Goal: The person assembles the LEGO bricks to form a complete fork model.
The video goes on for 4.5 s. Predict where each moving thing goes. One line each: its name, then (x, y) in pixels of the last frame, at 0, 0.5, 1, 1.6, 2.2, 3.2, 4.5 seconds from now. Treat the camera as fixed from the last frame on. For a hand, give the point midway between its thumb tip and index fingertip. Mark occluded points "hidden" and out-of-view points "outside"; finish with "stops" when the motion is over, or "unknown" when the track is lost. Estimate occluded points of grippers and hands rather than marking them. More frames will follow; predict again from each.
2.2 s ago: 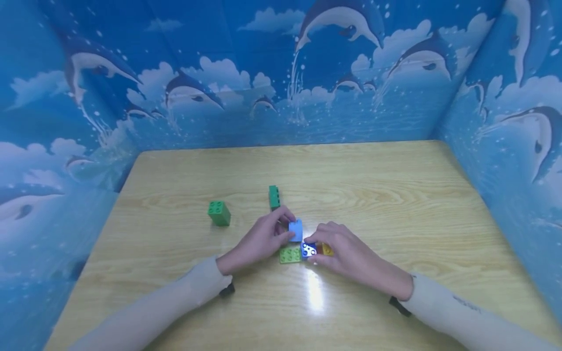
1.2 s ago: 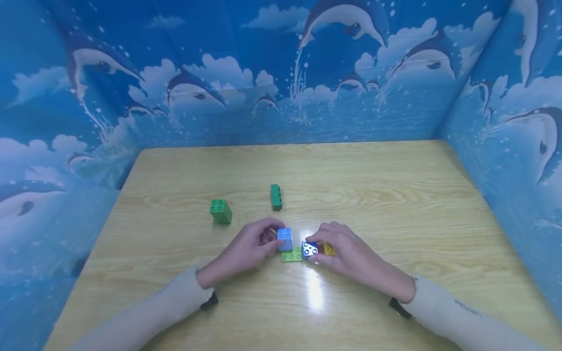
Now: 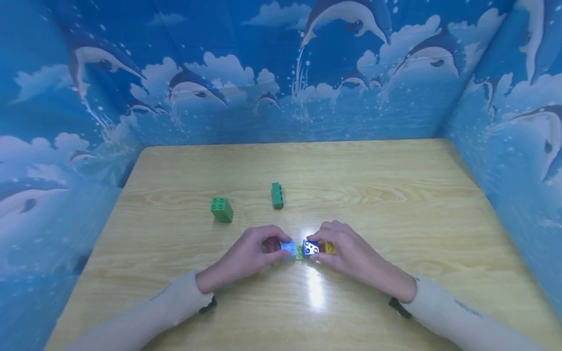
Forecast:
dark green flat plate: (278, 196) (278, 196) (278, 196) (278, 196) (277, 194) (286, 199) (294, 206)
left hand: (289, 250) (288, 251) (290, 243) (276, 198) (277, 193) (282, 200) (289, 207)

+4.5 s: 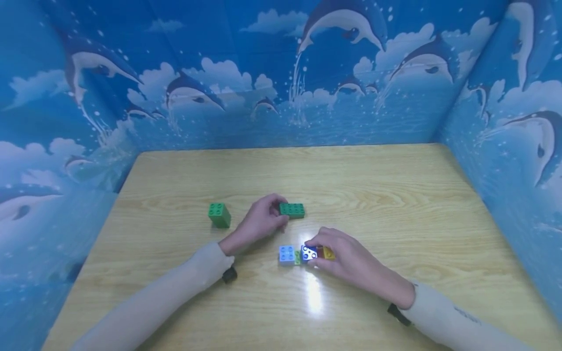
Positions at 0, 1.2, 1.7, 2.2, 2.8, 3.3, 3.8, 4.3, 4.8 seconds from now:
light blue square brick: (287, 254) (287, 254) (287, 254) (286, 252) (283, 236) (281, 219) (280, 212) stops
brick assembly of blue and yellow bricks on lime and orange plates: (309, 253) (309, 253) (309, 253) (309, 252) (306, 236) (303, 219) (300, 212) stops
dark green flat plate: (292, 211) (299, 220) stops
left hand: (287, 212) (286, 220) (286, 248) (283, 258) (280, 241) (279, 222) (277, 214) (277, 213) (286, 211)
right hand: (307, 256) (307, 254) (324, 252) (330, 253) (327, 234) (324, 217) (321, 209) (319, 207) (313, 206)

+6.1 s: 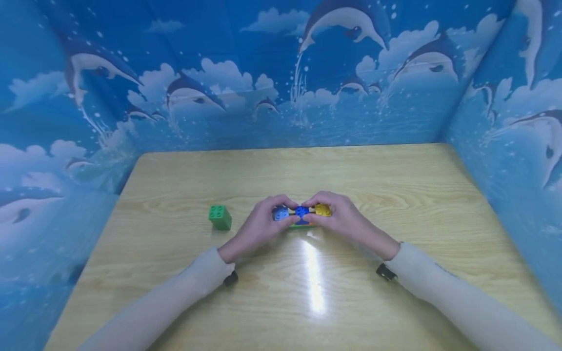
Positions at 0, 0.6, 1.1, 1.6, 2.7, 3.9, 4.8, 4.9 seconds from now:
light blue square brick: (280, 214) (282, 216) (281, 216) (281, 216) (281, 216) (281, 216) (290, 206) (290, 205)
brick assembly of blue and yellow bricks on lime and orange plates: (302, 214) (302, 215) (302, 215) (302, 215) (302, 215) (302, 215) (313, 207) (312, 206)
tall green brick stack: (220, 217) (220, 217) (220, 217) (220, 217) (220, 217) (240, 226) (271, 235) (275, 236)
left hand: (298, 215) (293, 214) (269, 228) (237, 241) (221, 217) (241, 230) (269, 240) (273, 240)
right hand: (302, 214) (303, 214) (302, 214) (302, 215) (302, 214) (303, 216) (313, 208) (314, 206)

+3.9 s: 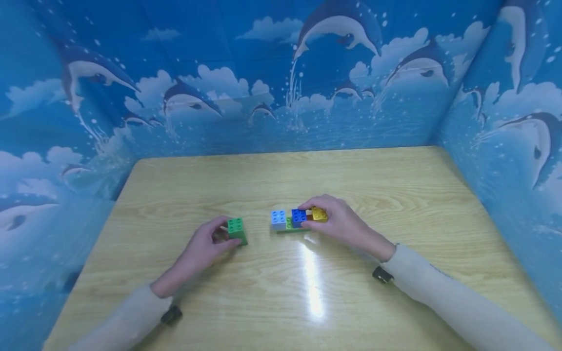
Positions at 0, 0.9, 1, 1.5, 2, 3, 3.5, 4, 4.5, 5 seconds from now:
light blue square brick: (278, 219) (287, 210) (287, 208) (290, 204) (288, 206) (272, 218) (269, 222) stops
brick assembly of blue and yellow bricks on lime and orange plates: (299, 218) (309, 210) (309, 209) (313, 205) (312, 208) (297, 219) (294, 222) stops
dark green flat plate: (298, 230) (306, 225) (306, 224) (309, 220) (308, 221) (296, 235) (294, 237) stops
tall green brick stack: (237, 230) (269, 239) (272, 240) (284, 242) (293, 241) (291, 246) stops
left hand: (238, 234) (267, 244) (270, 244) (281, 246) (289, 245) (272, 217) (269, 222) stops
right hand: (300, 219) (309, 211) (310, 209) (314, 205) (314, 208) (299, 220) (295, 223) (316, 218) (322, 228) (322, 231)

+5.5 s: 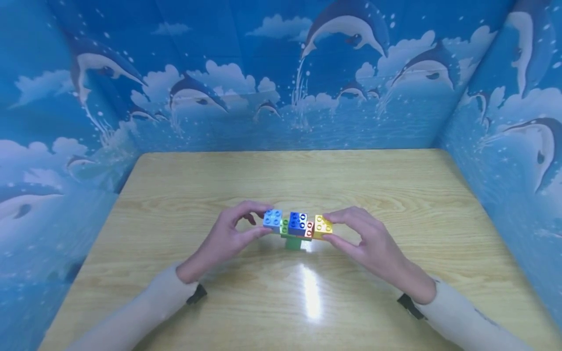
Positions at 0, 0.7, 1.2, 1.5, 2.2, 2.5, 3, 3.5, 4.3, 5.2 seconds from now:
right hand: (325, 231) (323, 232) (323, 234) (325, 230) (326, 219) (326, 219) (327, 218) (326, 221) (323, 220) (321, 226)

